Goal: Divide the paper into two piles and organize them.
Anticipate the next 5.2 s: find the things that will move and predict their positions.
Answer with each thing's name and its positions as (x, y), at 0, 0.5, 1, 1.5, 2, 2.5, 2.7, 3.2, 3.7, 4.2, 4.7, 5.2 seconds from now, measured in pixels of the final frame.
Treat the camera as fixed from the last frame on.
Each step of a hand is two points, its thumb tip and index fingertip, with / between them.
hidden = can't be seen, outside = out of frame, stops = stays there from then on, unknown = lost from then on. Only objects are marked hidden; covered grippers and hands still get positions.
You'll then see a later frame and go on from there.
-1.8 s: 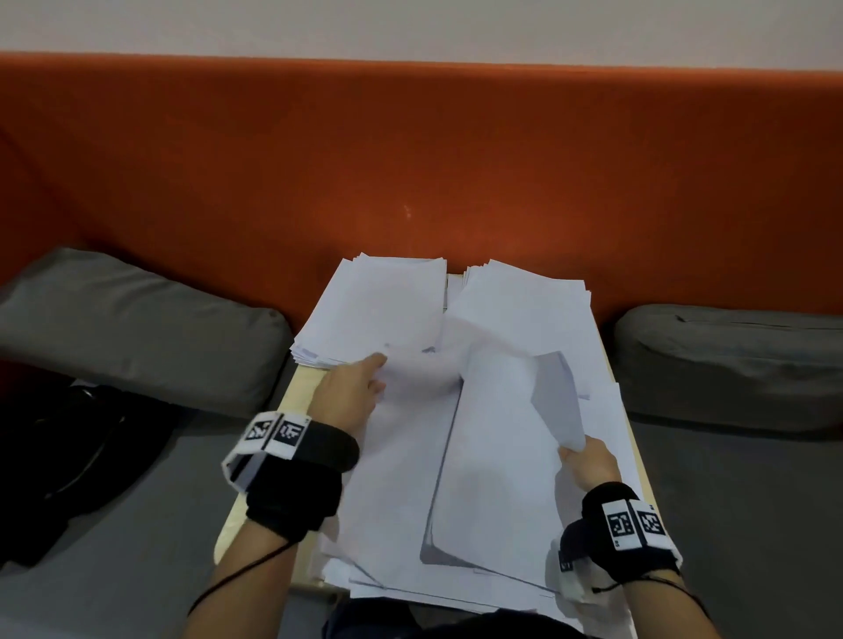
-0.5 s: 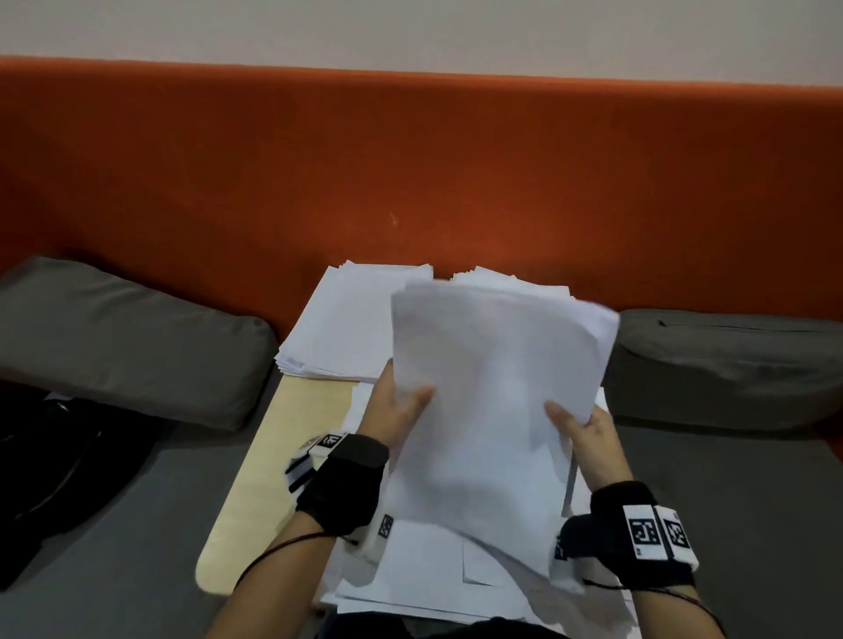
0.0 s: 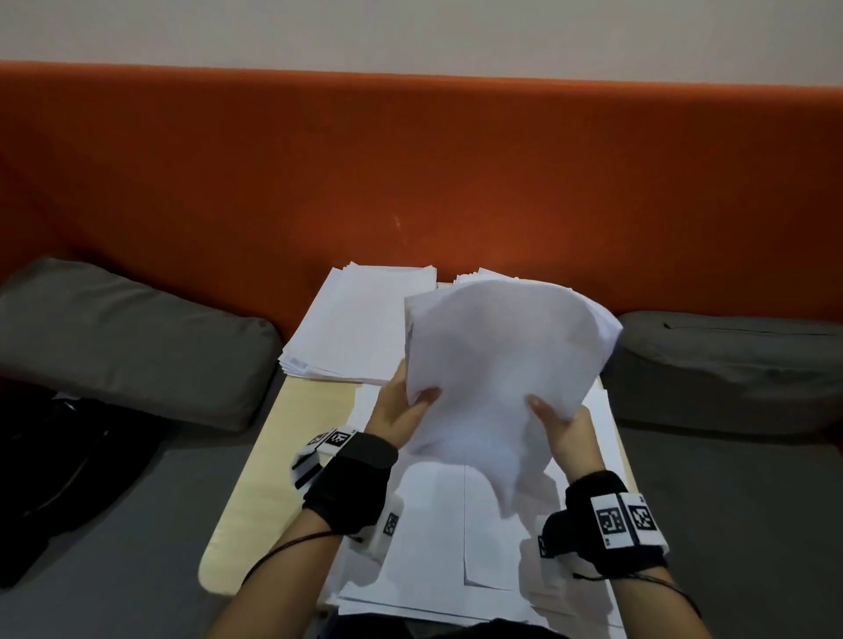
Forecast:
stack of white paper: (498, 382) (490, 457) (490, 458) (488, 454) (488, 453) (499, 452) (507, 457) (480, 415) (480, 470) (499, 316) (479, 369) (476, 458)
left hand: (434, 387)/(421, 361) (371, 443)/(347, 428) (382, 443)/(351, 424) (386, 434)/(378, 391) (385, 429)/(380, 420) (391, 420)/(378, 438) (378, 367)/(383, 369) (383, 363)/(370, 334) (430, 450)/(407, 411) (413, 326)/(390, 300) (425, 380)/(402, 348) (364, 447)/(345, 427)
right hand: (528, 393)/(536, 388) (541, 461)/(545, 459) (540, 462)/(544, 459) (539, 462)/(543, 459) (539, 465)/(543, 461) (558, 462)/(559, 456) (567, 465)/(563, 462) (543, 471)/(541, 476) (518, 458)/(525, 450) (547, 358)/(546, 345) (513, 394)/(521, 389) (529, 465)/(532, 465)

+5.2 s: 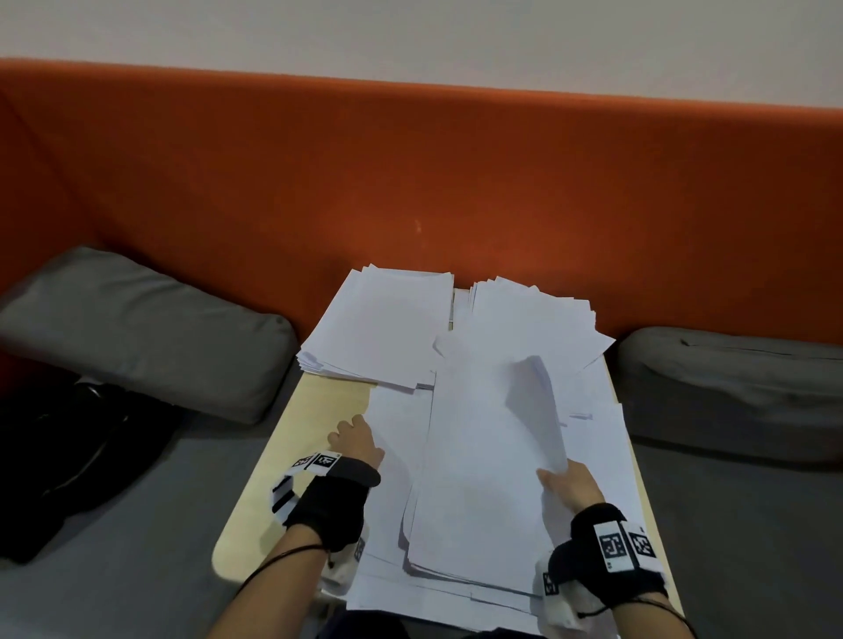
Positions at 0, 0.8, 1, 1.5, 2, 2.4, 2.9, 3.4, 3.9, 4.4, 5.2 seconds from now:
stack of white paper: (487, 464) (497, 466) (497, 468) (497, 467) (495, 468) (495, 468) (495, 469) (497, 466) (496, 467) (503, 471) (503, 471)
left hand: (377, 446)/(359, 425) (365, 446)/(355, 431) (365, 446)/(362, 432) (371, 445)/(366, 436) (381, 449)/(367, 433) (378, 447)/(358, 432) (384, 438)/(367, 425) (400, 447)/(373, 438) (399, 438)/(393, 434) (398, 422)/(380, 416) (394, 404)/(386, 405)
right hand: (541, 474)/(544, 474) (554, 473)/(559, 471) (555, 476)/(558, 473) (554, 475)/(557, 473) (555, 477)/(556, 474) (555, 478)/(555, 476) (554, 477)/(555, 474) (554, 477)/(556, 474) (554, 477)/(557, 473) (558, 482)/(564, 479) (557, 483)/(559, 482)

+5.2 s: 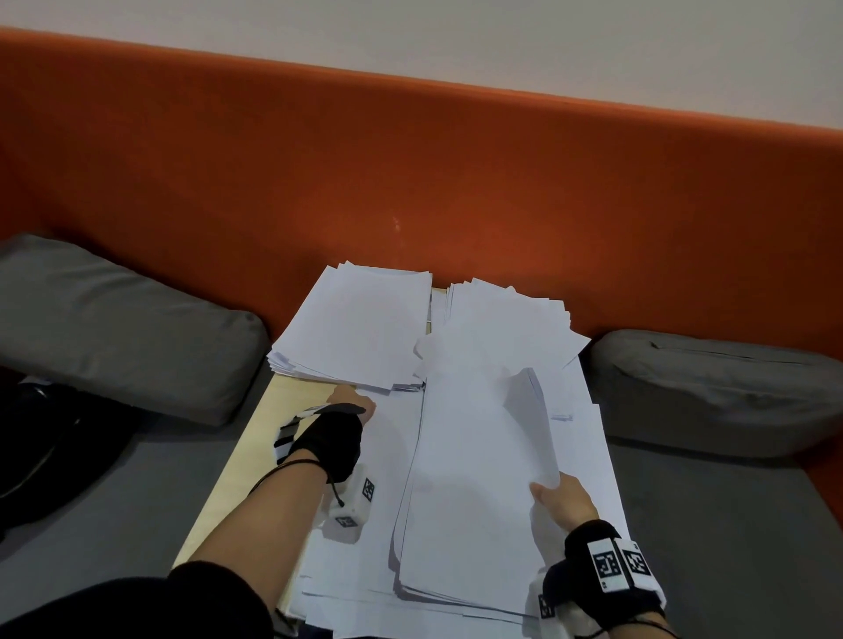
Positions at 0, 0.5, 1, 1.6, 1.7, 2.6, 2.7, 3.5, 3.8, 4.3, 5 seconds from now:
stack of white paper: (479, 474) (480, 474) (477, 476) (477, 478) (476, 471) (499, 398) (503, 389) (478, 472) (475, 478) (476, 479) (481, 490)
left hand: (370, 407)/(361, 408) (389, 429)/(365, 405) (397, 268)/(396, 237) (419, 439)/(417, 403) (424, 431)/(408, 398) (458, 329)/(441, 313) (458, 332)/(434, 310) (373, 441)/(343, 425) (364, 456)/(344, 430) (352, 442)/(359, 413) (359, 311)/(361, 289)
right hand: (532, 486)/(534, 485) (535, 484)/(536, 484) (532, 477)/(531, 479) (520, 471)/(521, 469) (521, 482)/(524, 472) (555, 384)/(564, 350) (550, 371)/(567, 337) (527, 465)/(532, 464) (523, 479)/(532, 476) (521, 478)/(529, 479) (530, 477)/(533, 475)

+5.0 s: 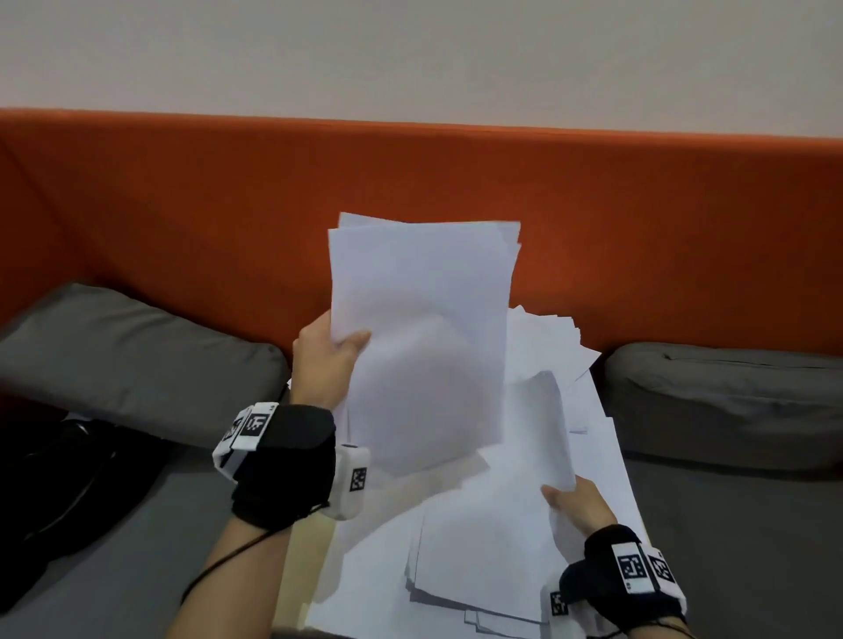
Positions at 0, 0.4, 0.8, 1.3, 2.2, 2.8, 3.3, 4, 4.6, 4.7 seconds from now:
stack of white paper: (498, 507) (489, 504) (491, 469) (488, 406) (495, 421) (490, 494) (490, 494) (491, 491) (494, 453) (488, 440)
left hand: (369, 334)/(370, 314) (432, 461)/(427, 435) (445, 434)/(426, 411) (448, 359)/(407, 329) (407, 404)/(408, 405) (383, 475)/(367, 455) (385, 477)/(362, 466) (390, 459)/(384, 437) (422, 371)/(416, 352) (421, 383)/(418, 366)
right hand: (545, 492)/(549, 491) (560, 451)/(536, 466) (529, 466)/(535, 455) (540, 384)/(547, 369) (533, 434)/(539, 427) (532, 492)/(547, 493) (533, 492)/(546, 493) (542, 492)/(545, 492) (547, 466)/(540, 469) (537, 452)/(534, 447)

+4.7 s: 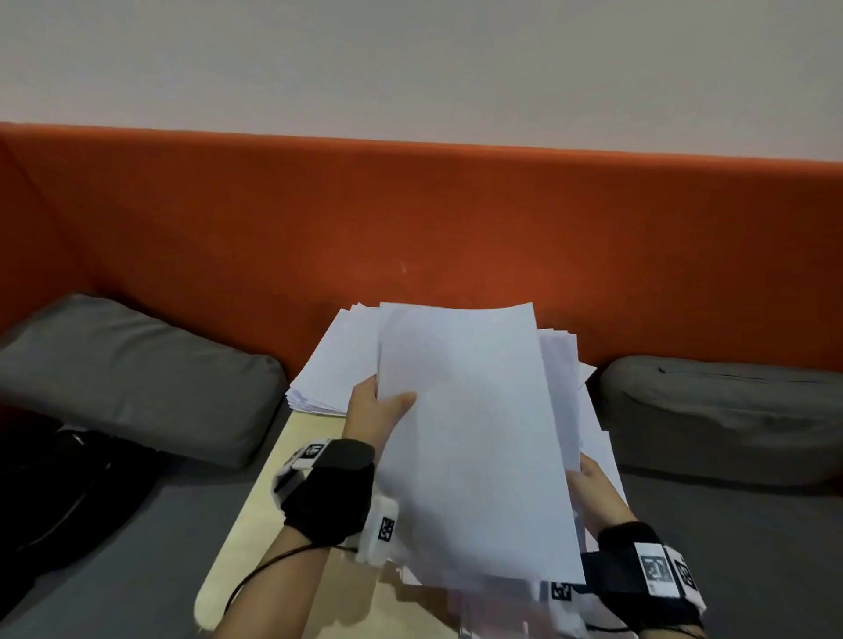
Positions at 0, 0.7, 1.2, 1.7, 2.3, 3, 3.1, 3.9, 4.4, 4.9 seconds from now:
stack of white paper: (485, 451) (488, 397) (485, 413) (472, 411) (457, 403) (446, 412) (456, 402) (422, 392) (450, 339) (410, 378)
left hand: (418, 393)/(416, 376) (434, 373)/(390, 341) (447, 373)/(427, 349) (438, 367)/(415, 336) (424, 370)/(414, 350) (398, 374)/(387, 353) (427, 371)/(400, 356) (386, 420)/(372, 405) (381, 394)/(366, 383) (367, 429)/(357, 402)
right hand: (533, 463)/(529, 458) (532, 399)/(538, 380) (525, 397)/(534, 384) (511, 400)/(518, 386) (492, 389)/(498, 394) (475, 431)/(489, 418) (481, 420)/(495, 408) (463, 440)/(463, 431) (473, 399)/(477, 389) (461, 431)/(461, 431)

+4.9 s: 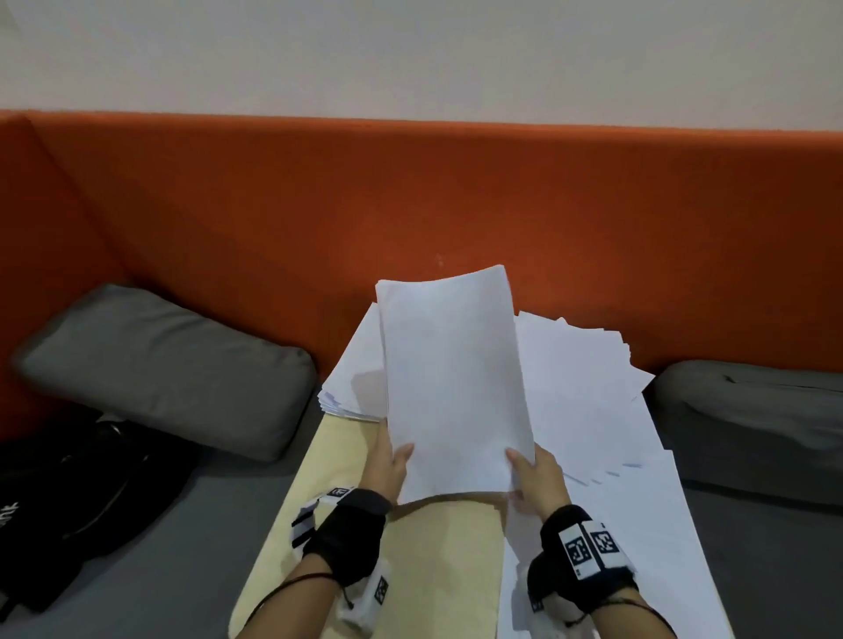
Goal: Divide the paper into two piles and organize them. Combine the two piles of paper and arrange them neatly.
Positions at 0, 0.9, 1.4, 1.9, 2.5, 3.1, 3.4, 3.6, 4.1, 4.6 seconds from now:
stack of white paper: (452, 387) (404, 357) stops
thin bunch of white sheets: (602, 520) (602, 520) (602, 520) (602, 520) (602, 520) (589, 559) (584, 552) (581, 537) (609, 528) (565, 484)
left hand: (406, 444)/(395, 413) (349, 396)/(355, 368) (517, 504)/(504, 472) (535, 506)/(509, 486) (532, 502)/(499, 461) (533, 509)/(505, 430) (535, 459)/(501, 424) (533, 463)/(501, 425) (536, 473)/(510, 428) (513, 419)/(512, 408)
right hand: (508, 449)/(507, 447) (453, 410)/(457, 400) (603, 510)/(636, 499) (608, 550)/(680, 515) (619, 540)/(684, 525) (660, 550)/(675, 546) (645, 542)/(656, 539) (639, 528)/(659, 533) (661, 513)/(684, 517) (645, 467)/(655, 447)

